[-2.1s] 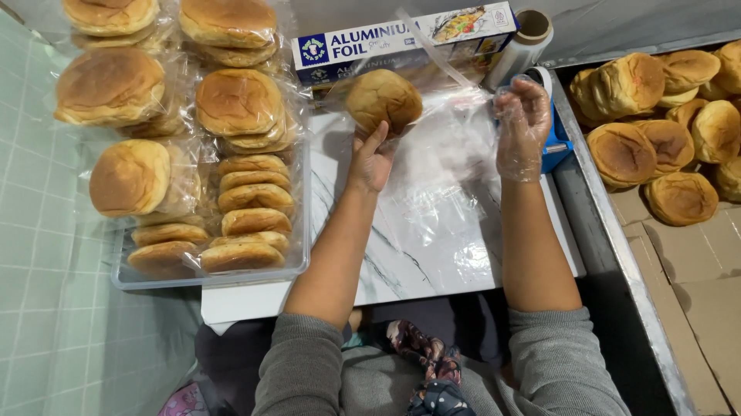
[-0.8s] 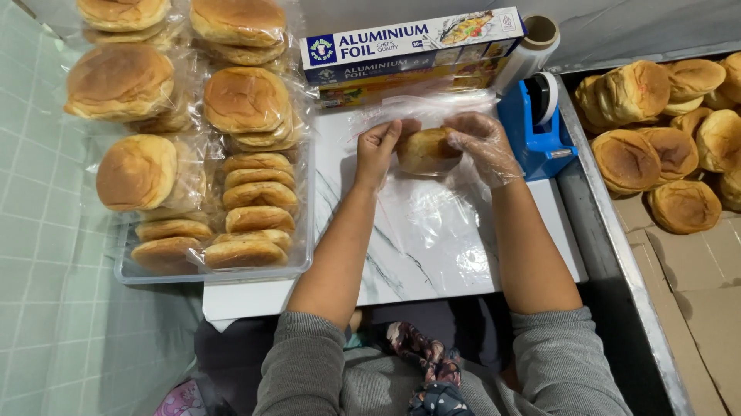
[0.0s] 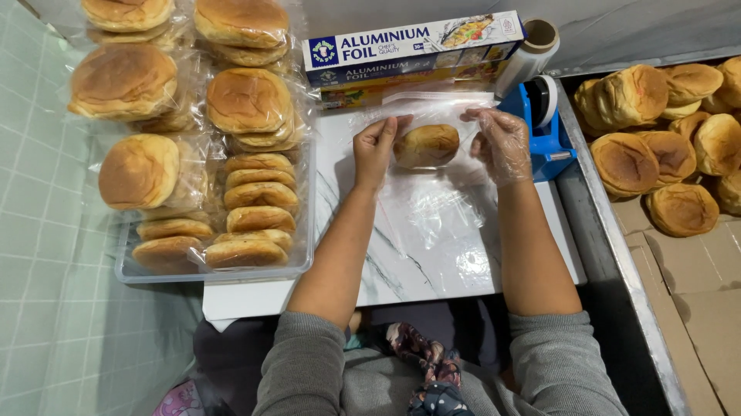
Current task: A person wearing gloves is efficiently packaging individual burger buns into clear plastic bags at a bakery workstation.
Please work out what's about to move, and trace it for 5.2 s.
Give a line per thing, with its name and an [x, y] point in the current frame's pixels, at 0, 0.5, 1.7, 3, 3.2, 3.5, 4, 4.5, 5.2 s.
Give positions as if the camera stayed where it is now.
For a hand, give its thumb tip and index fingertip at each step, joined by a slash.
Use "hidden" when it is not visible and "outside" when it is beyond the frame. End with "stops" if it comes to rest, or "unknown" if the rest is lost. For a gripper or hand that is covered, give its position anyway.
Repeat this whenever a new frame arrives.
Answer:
burger bun in clear plastic bag: [426, 146] [431, 131] [423, 129] [406, 127] [374, 171] [287, 215] [267, 176] [265, 182] [273, 185]
left hand: [396, 114]/[405, 112] [397, 119]/[402, 129] [398, 136]/[397, 150] [402, 114]/[405, 109] [348, 170]/[368, 155] [267, 232]/[270, 212] [262, 184]/[264, 174] [231, 213]/[240, 194] [283, 218]/[290, 173]
right hand: [480, 112]/[471, 110] [473, 114]/[476, 125] [426, 149]/[425, 134] [487, 108]/[470, 124] [491, 111]/[468, 125] [493, 115]/[470, 128] [489, 118]/[463, 131] [486, 116]/[464, 134] [483, 124]/[465, 136]

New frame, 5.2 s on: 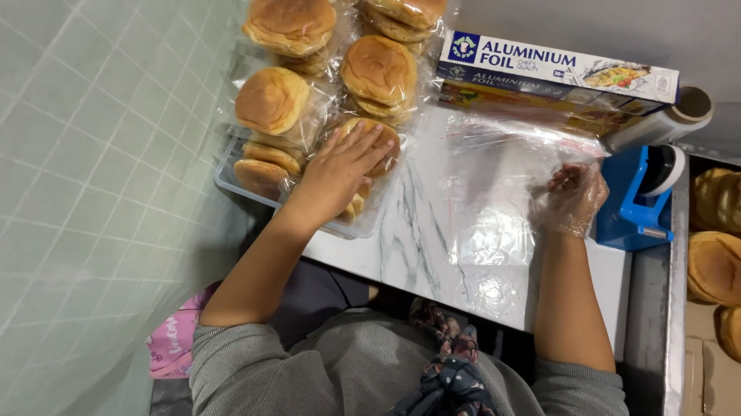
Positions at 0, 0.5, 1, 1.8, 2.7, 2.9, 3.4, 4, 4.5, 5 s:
clear plastic bag: hidden hidden [501, 182] [505, 181] [509, 161] [511, 159] [510, 171] stops
left hand: [366, 179]/[391, 141] [445, 216]/[459, 165] [507, 247]/[526, 216] [499, 188]/[486, 139] [487, 173]/[461, 142] [485, 174]/[455, 136] [476, 163]/[449, 135] [502, 196]/[484, 154] [477, 169]/[484, 171] [473, 165]/[484, 177]
right hand: [593, 164]/[568, 169] [600, 164]/[573, 169] [620, 169]/[591, 172] [538, 177]/[538, 171] [532, 181]/[539, 160] [532, 181]/[542, 159] [514, 183]/[545, 161] [527, 162]/[520, 165] [479, 185]/[478, 178] [491, 184]/[482, 166]

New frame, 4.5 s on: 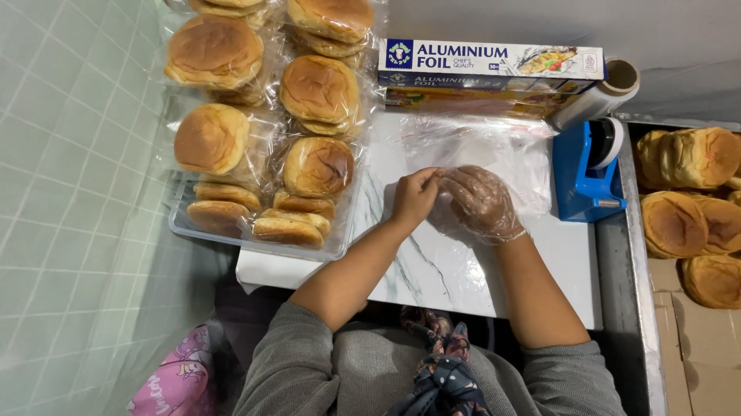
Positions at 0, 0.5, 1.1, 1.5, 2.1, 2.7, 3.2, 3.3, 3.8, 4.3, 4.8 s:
left hand: [441, 172]/[448, 173] [436, 170]/[448, 179] [432, 167]/[442, 160] [461, 191]/[475, 174] [495, 256]/[508, 210] [426, 149]/[464, 129] [431, 154]/[467, 139] [427, 153]/[459, 138] [410, 145]/[442, 129] [406, 144]/[440, 128] [413, 146]/[444, 133]
right hand: [445, 189]/[442, 183] [456, 186]/[444, 170] [449, 184]/[451, 188] [443, 188]/[432, 171] [521, 157]/[523, 119] [503, 168]/[476, 141] [485, 175]/[461, 162] [481, 174]/[455, 157] [468, 176]/[451, 161] [461, 177]/[444, 160] [476, 177]/[477, 137]

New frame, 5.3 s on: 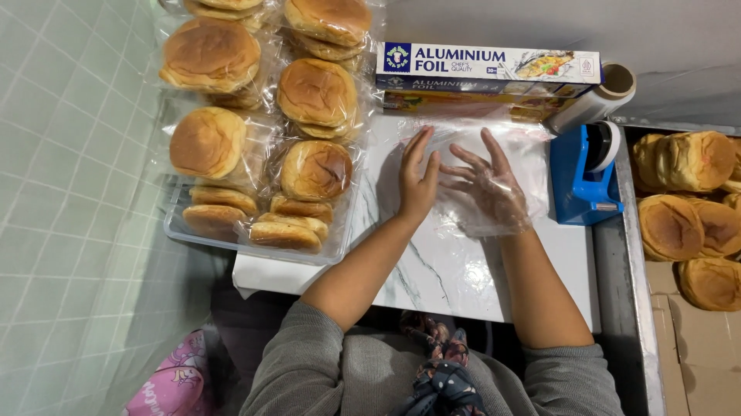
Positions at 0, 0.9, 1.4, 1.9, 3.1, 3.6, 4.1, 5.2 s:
golden burger bun: [711, 284] [711, 284] [711, 284] [711, 284] outside [686, 297] [686, 293] outside
clear plastic bag: [479, 176] [467, 153] [470, 167] [466, 155] stops
left hand: [436, 153]/[431, 129] [418, 143]/[427, 131] [411, 143]/[420, 133] [411, 146]/[416, 136] [416, 150]/[423, 141] stops
right hand: [480, 180]/[484, 130] [526, 170]/[504, 136] [549, 154]/[576, 137] outside outside outside [664, 283]/[708, 265] outside

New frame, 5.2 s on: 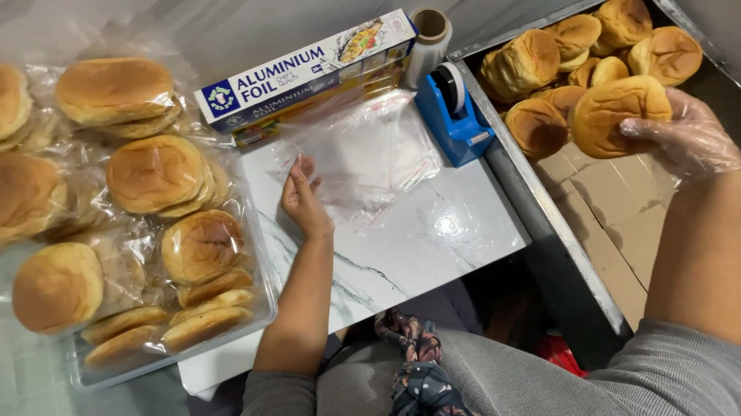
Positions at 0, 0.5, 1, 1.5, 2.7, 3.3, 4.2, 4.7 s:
golden burger bun: [619, 117] [444, 45] [389, 144] [352, 138] [336, 139] [321, 143] [334, 143] [368, 169]
clear plastic bag: [347, 153] [344, 158] [356, 155] [347, 140] [338, 139] [325, 142] [337, 139] [365, 166]
left hand: [293, 170]/[298, 157] [282, 177]/[286, 166] [293, 171]/[298, 159] [330, 168]/[302, 150] [347, 173]/[323, 159] [336, 167]/[315, 155] [346, 175]/[327, 161] [347, 178]/[332, 154]
right hand: [621, 127]/[618, 102] [451, 67]/[461, 15] [395, 153]/[387, 122] [351, 141]/[348, 133] [357, 152]/[354, 132] [361, 130]/[356, 113] [350, 132]/[354, 126] [377, 149]/[372, 121]

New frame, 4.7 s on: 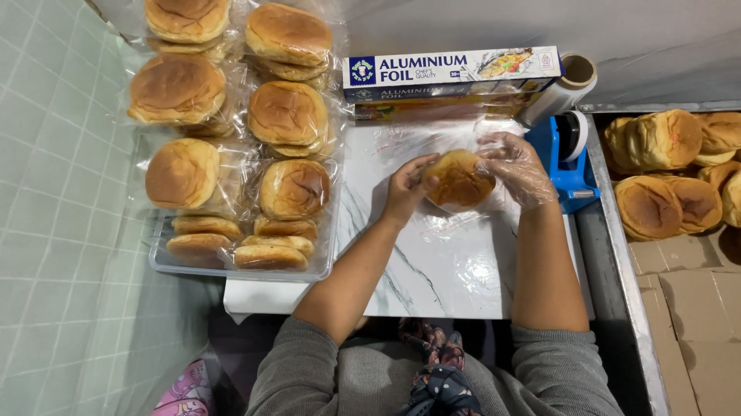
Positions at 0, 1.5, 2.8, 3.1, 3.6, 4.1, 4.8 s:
golden burger bun: [459, 180] [437, 181] [437, 158] [438, 160] [434, 157] [439, 154] [425, 163]
clear plastic bag: [461, 176] [442, 174] [442, 157] [442, 160] [437, 156] [436, 154] [425, 161]
left hand: [442, 179]/[435, 153] [407, 154]/[415, 151] [412, 159]/[411, 159] [414, 175]/[414, 159] [408, 164]/[407, 152] [410, 157]/[396, 139] [423, 159]/[419, 156]
right hand: [479, 164]/[484, 137] [482, 149]/[480, 143] [485, 152]/[483, 157] [478, 162]/[486, 165] [431, 186]/[433, 166] [455, 162]/[454, 145] [468, 134]/[457, 149]

